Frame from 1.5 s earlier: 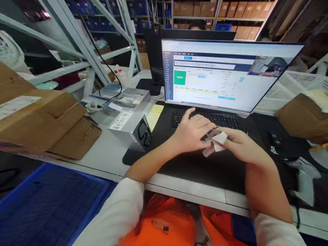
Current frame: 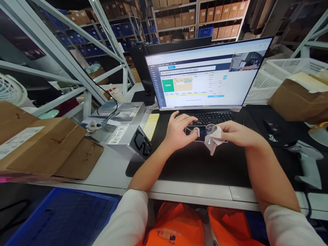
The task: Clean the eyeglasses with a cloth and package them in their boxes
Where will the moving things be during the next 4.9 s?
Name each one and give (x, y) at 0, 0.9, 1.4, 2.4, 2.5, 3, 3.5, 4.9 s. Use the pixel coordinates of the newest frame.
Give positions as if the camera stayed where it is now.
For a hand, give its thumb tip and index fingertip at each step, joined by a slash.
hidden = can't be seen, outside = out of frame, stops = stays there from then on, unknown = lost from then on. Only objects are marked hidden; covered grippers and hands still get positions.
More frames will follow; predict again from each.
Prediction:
rimless eyeglasses with gray arms: (205, 131) (184, 119) (197, 124) (204, 121) (204, 124) (199, 122) (197, 123) (198, 129)
white cleaning cloth: (214, 139) (221, 111) (201, 126) (211, 129) (211, 131) (211, 129) (208, 132) hidden
left hand: (195, 129)/(197, 122) (180, 116)/(178, 111) (192, 123)/(191, 119) (198, 125)/(198, 121) (195, 125)/(196, 120) (193, 123)/(194, 119) (193, 123)/(191, 119) (194, 129)/(198, 123)
right hand: (212, 137)/(212, 143) (227, 109)/(216, 107) (197, 127)/(191, 118) (223, 113)/(210, 106) (221, 116)/(207, 111) (221, 113)/(213, 109) (211, 121)/(201, 116) unknown

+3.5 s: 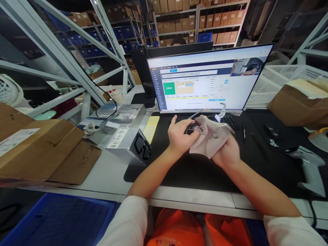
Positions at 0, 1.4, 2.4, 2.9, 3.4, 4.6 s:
rimless eyeglasses with gray arms: (200, 127) (201, 134) (211, 135) (208, 137) (207, 135) (208, 139)
white cleaning cloth: (211, 137) hidden (214, 148) (222, 146) (231, 133) hidden
left hand: (196, 127)/(194, 124) (197, 133)/(201, 127) (208, 144)/(212, 142) (199, 136)/(203, 131) (194, 131)/(196, 124) (200, 138)/(204, 134)

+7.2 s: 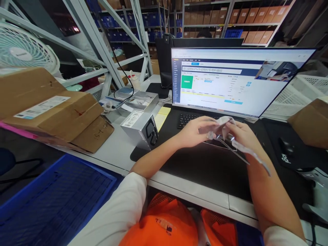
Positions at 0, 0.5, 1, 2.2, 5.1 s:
rimless eyeglasses with gray arms: (223, 137) (226, 144) (227, 134) (227, 141) (207, 142)
white cleaning cloth: (223, 126) (234, 129) hidden (223, 154) (224, 133)
left hand: (217, 137)/(221, 127) (221, 149)/(230, 144) (219, 137)/(219, 131) (221, 145)/(226, 132) (212, 137)/(202, 127)
right hand: (224, 123)/(225, 135) (239, 122)/(236, 129) unknown

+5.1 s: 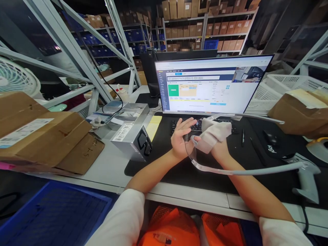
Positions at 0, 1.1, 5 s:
rimless eyeglasses with gray arms: (197, 145) (201, 139) (200, 137)
white cleaning cloth: (213, 135) (206, 138) hidden
left hand: (201, 140)/(190, 132) (203, 139)/(194, 131) (193, 134)/(193, 126)
right hand: (206, 129)/(207, 126) (199, 131)/(201, 134) unknown

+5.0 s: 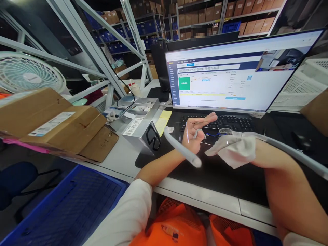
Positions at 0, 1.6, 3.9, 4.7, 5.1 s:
rimless eyeglasses with gray arms: (211, 137) (224, 142) (217, 127) (218, 126) (214, 124)
white cleaning cloth: hidden (221, 146) (216, 137) (231, 128) (219, 135)
left hand: (203, 133)/(203, 124) (217, 148)/(223, 137) (211, 130)/(214, 121) (208, 126)/(213, 118) (205, 125)/(211, 117)

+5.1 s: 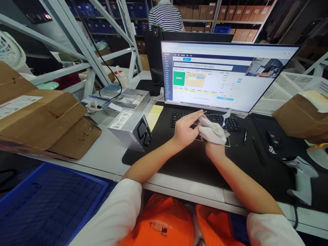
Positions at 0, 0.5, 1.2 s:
rimless eyeglasses with gray arms: (209, 122) (208, 122) (181, 104)
left hand: (201, 122)/(207, 114) (199, 121)/(206, 113) (181, 98)/(180, 95)

